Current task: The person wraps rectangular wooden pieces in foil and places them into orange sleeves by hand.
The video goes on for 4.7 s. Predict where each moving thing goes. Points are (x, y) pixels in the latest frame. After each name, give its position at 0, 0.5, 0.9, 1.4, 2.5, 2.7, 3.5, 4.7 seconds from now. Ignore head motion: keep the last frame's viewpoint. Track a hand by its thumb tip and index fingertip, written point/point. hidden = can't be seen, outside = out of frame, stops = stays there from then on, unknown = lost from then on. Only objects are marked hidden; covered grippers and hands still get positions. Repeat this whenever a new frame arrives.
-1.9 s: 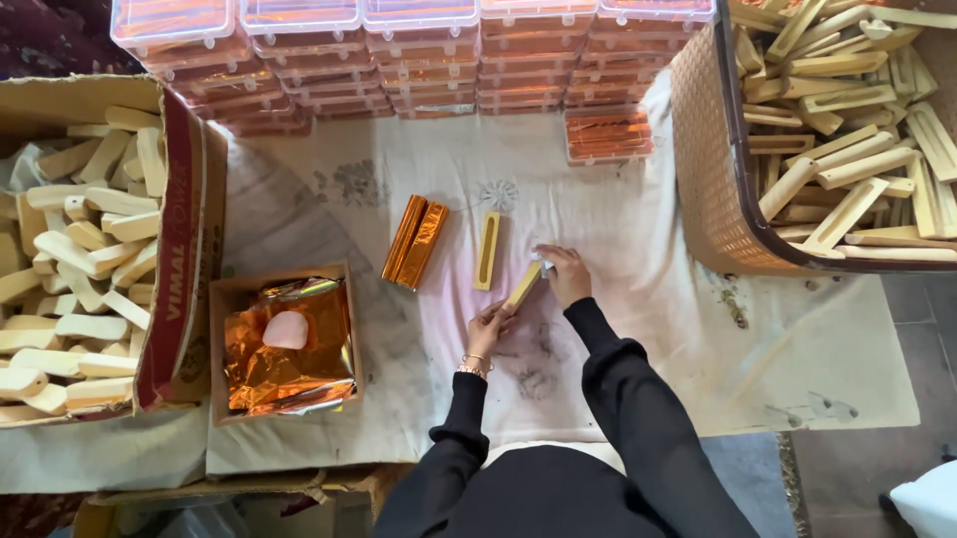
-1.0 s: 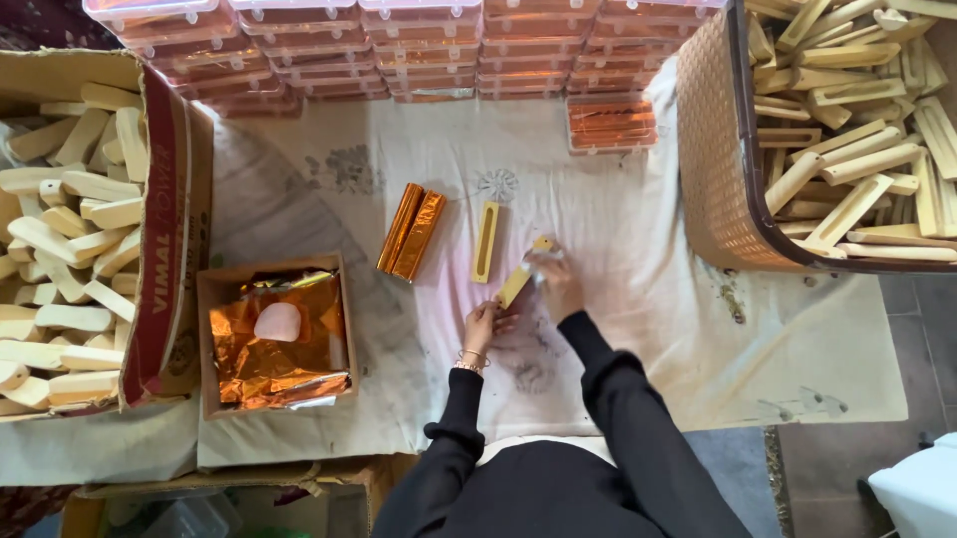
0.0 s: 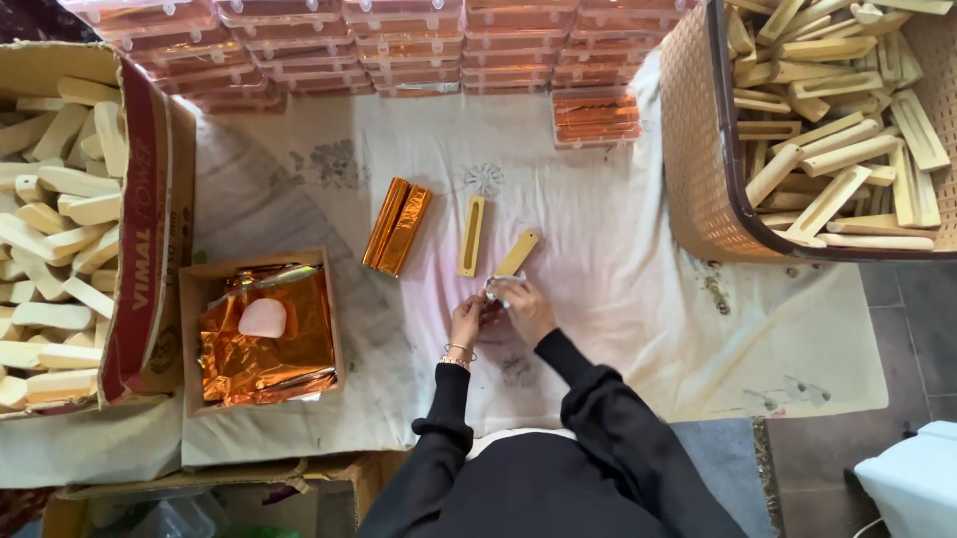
small white cloth: (501, 287) (507, 280) (524, 245) (522, 246) (530, 255) (525, 260) (540, 251) (545, 249)
left hand: (480, 292)/(491, 298) (481, 291)/(493, 298) (480, 294)/(492, 298) (479, 294)/(490, 299) (482, 296)/(494, 302) (477, 293)/(492, 298) (497, 302)/(492, 294) (498, 302)/(493, 296)
right hand: (511, 302)/(493, 287) (513, 295)/(500, 279) (536, 257)/(517, 241) (538, 263)/(517, 243) (541, 268)/(521, 249) (533, 279)/(516, 259) (555, 269)/(535, 249) (555, 270)/(536, 250)

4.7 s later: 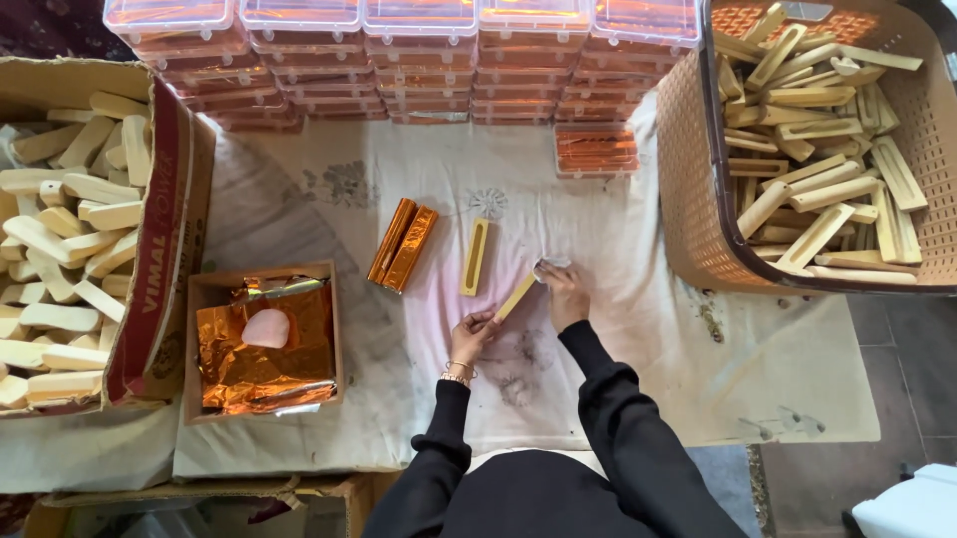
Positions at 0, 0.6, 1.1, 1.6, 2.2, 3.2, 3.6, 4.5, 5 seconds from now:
small white cloth: (544, 269) (535, 286) (532, 285) (502, 318) (505, 312) (519, 298) (533, 276) (505, 310) (495, 315)
left hand: (496, 320)/(491, 315) (497, 320)/(484, 304) stops
right hand: (554, 290)/(535, 270) (542, 299)/(534, 278) (538, 295)/(521, 279) (512, 326)/(496, 308) (512, 327)/(491, 316) (521, 320)/(503, 300) (537, 293)/(520, 275) (513, 327)/(495, 309) (514, 328)/(503, 306)

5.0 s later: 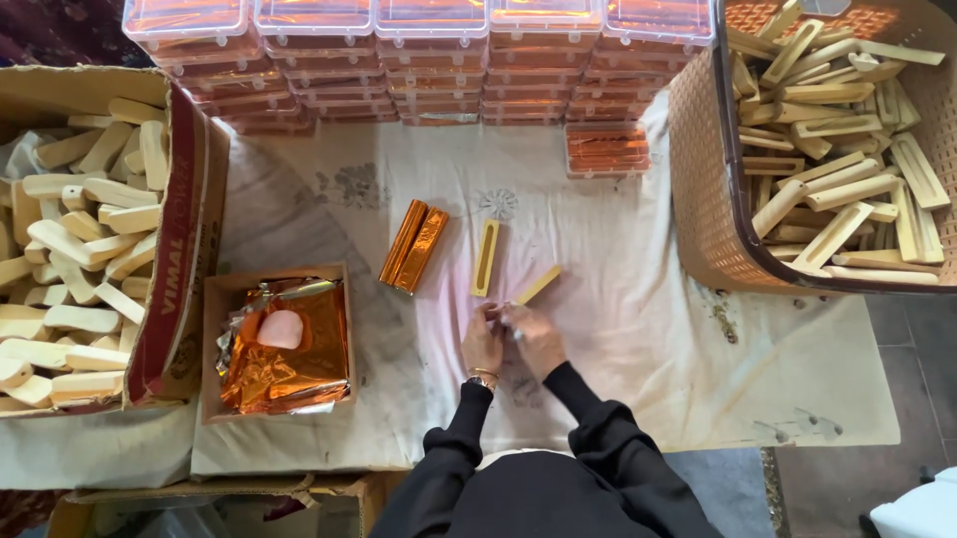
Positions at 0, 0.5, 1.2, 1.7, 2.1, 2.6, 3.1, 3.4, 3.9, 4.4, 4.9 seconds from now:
small white cloth: (508, 314) (540, 297) (540, 303) (528, 320) (557, 282) (538, 305) (530, 313) (554, 289) (551, 293) (558, 280) (546, 298)
left hand: (499, 321)/(492, 306) (507, 324)/(496, 306) (505, 334)/(506, 314) (516, 330)/(504, 314) stops
right hand: (528, 327)/(516, 305) (544, 318)/(529, 295) (545, 306)/(538, 283) (532, 337)/(513, 315) (562, 297)/(548, 276) (543, 324)/(526, 308) (536, 333)/(515, 316) (558, 309)/(543, 286) (557, 304)/(537, 283) (568, 296)/(549, 275) (553, 322)/(533, 297)

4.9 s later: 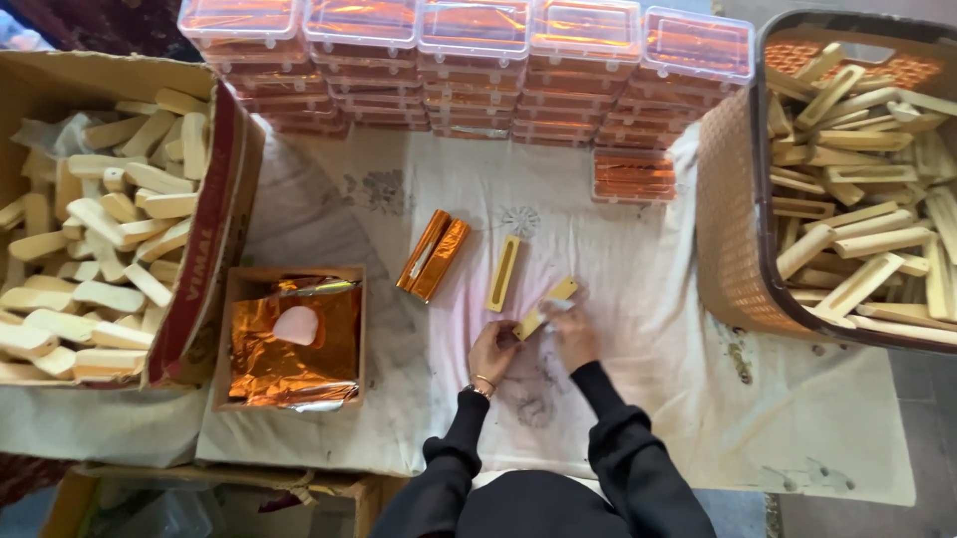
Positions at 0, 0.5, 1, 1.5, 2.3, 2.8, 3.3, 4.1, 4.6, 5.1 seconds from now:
small white cloth: (556, 309) (549, 323) (546, 312) (544, 311) (557, 309) (536, 316) (548, 316) (565, 291) (560, 306) (585, 292)
left hand: (522, 345)/(514, 325) (520, 341)/(517, 322) (518, 329)/(526, 328) (522, 330)/(528, 328) (525, 326)/(524, 317) (525, 335)/(517, 318) (525, 338)/(516, 320) (524, 333)/(519, 318) (519, 333)/(507, 308) (526, 323)/(526, 316)
right hand: (561, 334)/(544, 308) (551, 334)/(539, 312) (549, 332)/(531, 309) (552, 330)/(534, 313) (566, 322)/(553, 299) (543, 338)/(524, 316) (558, 333)/(539, 313) (571, 303)/(561, 282) (564, 326)/(550, 308) (592, 298)/(582, 277)

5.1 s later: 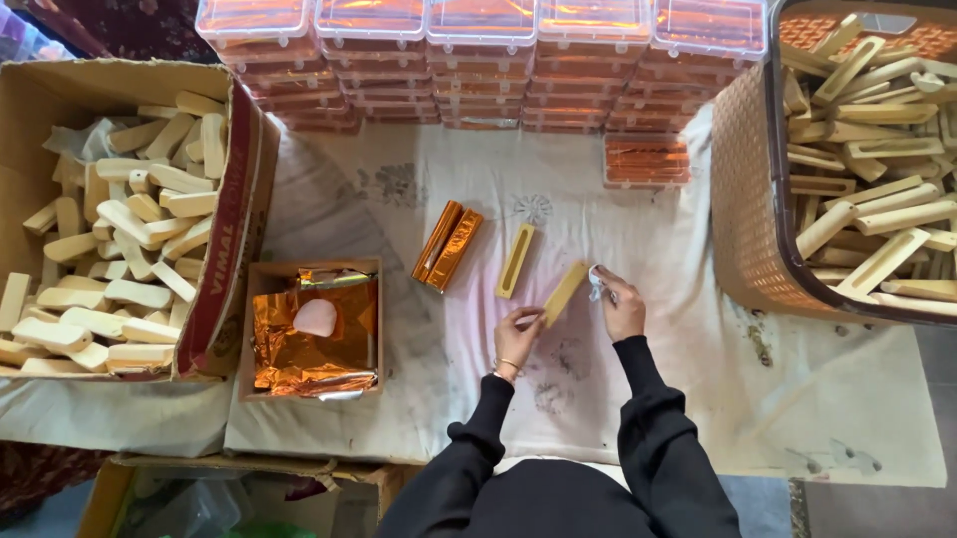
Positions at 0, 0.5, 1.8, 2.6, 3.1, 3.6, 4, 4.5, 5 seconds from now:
slotted wooden piece: (562, 294) (564, 293) (564, 299) (625, 259) stops
slotted wooden piece: (516, 260) (516, 260) (516, 260) (515, 263) (550, 288) (550, 294) (546, 299) (550, 296) (553, 294)
small white cloth: (598, 282) (584, 299) (568, 308) (606, 292) (550, 302) (556, 298) (568, 281) (562, 287) (544, 308)
left hand: (538, 314)/(539, 307) (544, 321)/(542, 311) (529, 317)/(537, 322) (510, 301)/(501, 286) (523, 317)/(524, 309) (524, 319)/(526, 310) stops
right hand: (605, 289)/(595, 268) (589, 311)/(581, 288) (566, 326)/(557, 302) (585, 319)/(590, 295) (564, 324)/(556, 305) (563, 319)/(545, 300) (573, 300)/(557, 282) (566, 309)/(553, 299) (552, 333)/(532, 313)

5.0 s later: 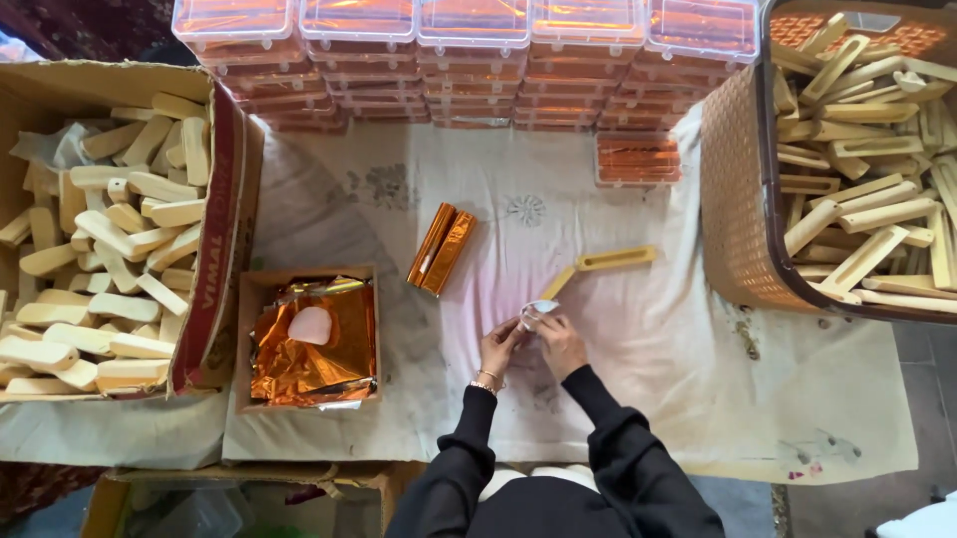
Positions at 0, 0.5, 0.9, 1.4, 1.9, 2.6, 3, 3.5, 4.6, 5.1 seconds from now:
small white cloth: (537, 311) (538, 314) (554, 288) (564, 278) (563, 269) (553, 283) (565, 276) (559, 279) (565, 270) (553, 283)
right hand: (546, 336)/(525, 317) (547, 331)/(530, 316) (558, 310)/(542, 294) (562, 301)/(555, 292) (563, 285)/(551, 269) (544, 305)/(533, 290) (566, 303)/(550, 280) (563, 301)/(544, 282) (566, 292)/(549, 276) (557, 306)/(537, 290)

